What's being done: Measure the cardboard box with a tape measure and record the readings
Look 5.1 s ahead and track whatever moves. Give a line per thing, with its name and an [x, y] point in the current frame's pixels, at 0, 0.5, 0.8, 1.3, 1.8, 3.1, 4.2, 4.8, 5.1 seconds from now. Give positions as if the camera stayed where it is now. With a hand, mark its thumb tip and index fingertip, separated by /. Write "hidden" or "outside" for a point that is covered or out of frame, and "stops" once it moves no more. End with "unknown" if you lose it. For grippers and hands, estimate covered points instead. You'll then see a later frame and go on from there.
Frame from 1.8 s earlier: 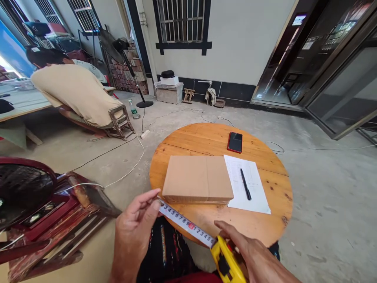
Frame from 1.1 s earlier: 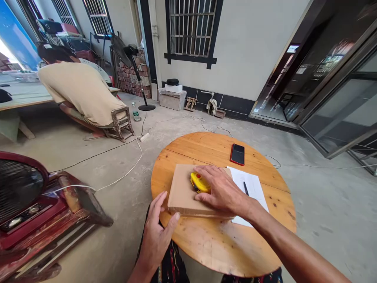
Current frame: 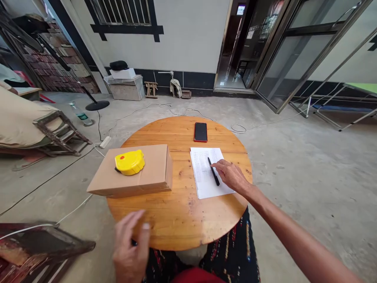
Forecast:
black pen: [213, 171] [221, 176] [290, 175] [249, 181] [241, 183] [227, 181] stops
left hand: [147, 223]/[143, 209] [205, 205]/[210, 195] [206, 206]/[209, 195] [201, 206]/[205, 198] [203, 206]/[206, 197] [210, 203]/[213, 195] stops
right hand: [219, 169]/[211, 167] [228, 175]/[222, 177] [282, 168]/[263, 165] [241, 177]/[236, 173] [234, 183]/[230, 178] [215, 180]/[215, 185] stops

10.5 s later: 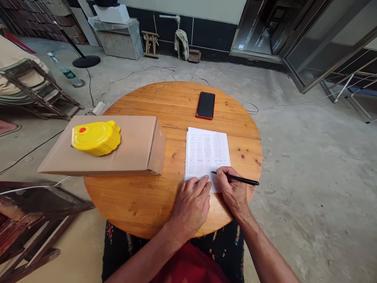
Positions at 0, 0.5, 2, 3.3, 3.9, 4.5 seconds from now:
yellow tape measure: [96, 138] [96, 138] [96, 138] [96, 138] [188, 159] [212, 175]
brown cardboard box: [105, 147] [105, 147] [105, 147] [105, 147] [124, 169] [141, 167]
black pen: [236, 178] [233, 177] [217, 167] [212, 165] stops
left hand: [207, 195]/[212, 183] [207, 195]/[212, 183] [206, 197]/[213, 190] [46, 189]/[9, 172] [67, 201]/[68, 182] [104, 206]/[95, 190]
right hand: [219, 171]/[217, 175] [218, 171]/[215, 176] [218, 163]/[210, 156] [123, 156]/[116, 128] [189, 170]/[186, 144] [225, 182]/[211, 165]

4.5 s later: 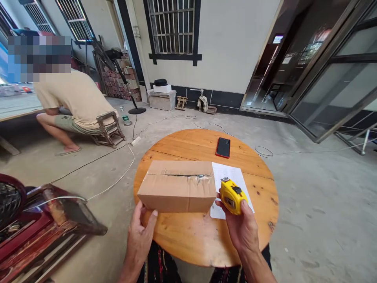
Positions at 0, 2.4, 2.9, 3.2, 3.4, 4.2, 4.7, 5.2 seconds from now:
yellow tape measure: [233, 196] [253, 177] [243, 167] [244, 168] [244, 168] hidden hidden hidden
brown cardboard box: [178, 186] [184, 188] [181, 188] [179, 188] [179, 188] [183, 177] stops
left hand: [154, 210]/[146, 198] [152, 181]/[150, 173] [152, 180]/[149, 175] [153, 181]/[148, 176] [152, 181]/[149, 176] [153, 185]/[149, 174] [152, 184]/[150, 174] [153, 181]/[150, 172]
right hand: [243, 198]/[232, 188] [257, 153]/[246, 149] [238, 171]/[225, 173] stops

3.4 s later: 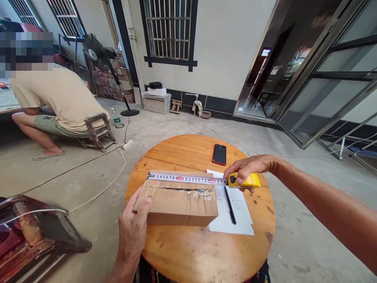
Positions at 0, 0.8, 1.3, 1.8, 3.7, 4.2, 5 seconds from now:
yellow tape measure: [244, 180] hidden hidden hidden hidden hidden [180, 184]
brown cardboard box: [177, 200] [183, 188] [182, 187] [181, 187] [177, 190] [160, 182] [160, 182]
left hand: [147, 195]/[143, 188] [149, 200]/[144, 187] [148, 199]/[145, 187] [148, 195]/[145, 184] [150, 206]/[141, 193] [109, 214]/[110, 195] [138, 227]/[132, 209]

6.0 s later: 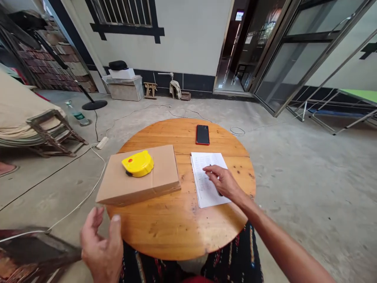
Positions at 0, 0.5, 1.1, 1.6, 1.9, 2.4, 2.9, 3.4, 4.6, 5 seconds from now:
black pen: [217, 186] [220, 185] [241, 184] [240, 184] [240, 184] [265, 178] [252, 183] [241, 183] stops
left hand: [119, 215]/[95, 208] [199, 213]/[206, 204] [203, 206]/[207, 193] [209, 207]/[213, 197] [225, 209]/[227, 197] stops
right hand: [208, 174]/[200, 171] [227, 180]/[224, 182] [241, 188]/[245, 193] [239, 188]/[241, 193] [239, 188]/[241, 193] [259, 179]/[260, 181] [237, 180]/[235, 180] [229, 181]/[228, 186] stops

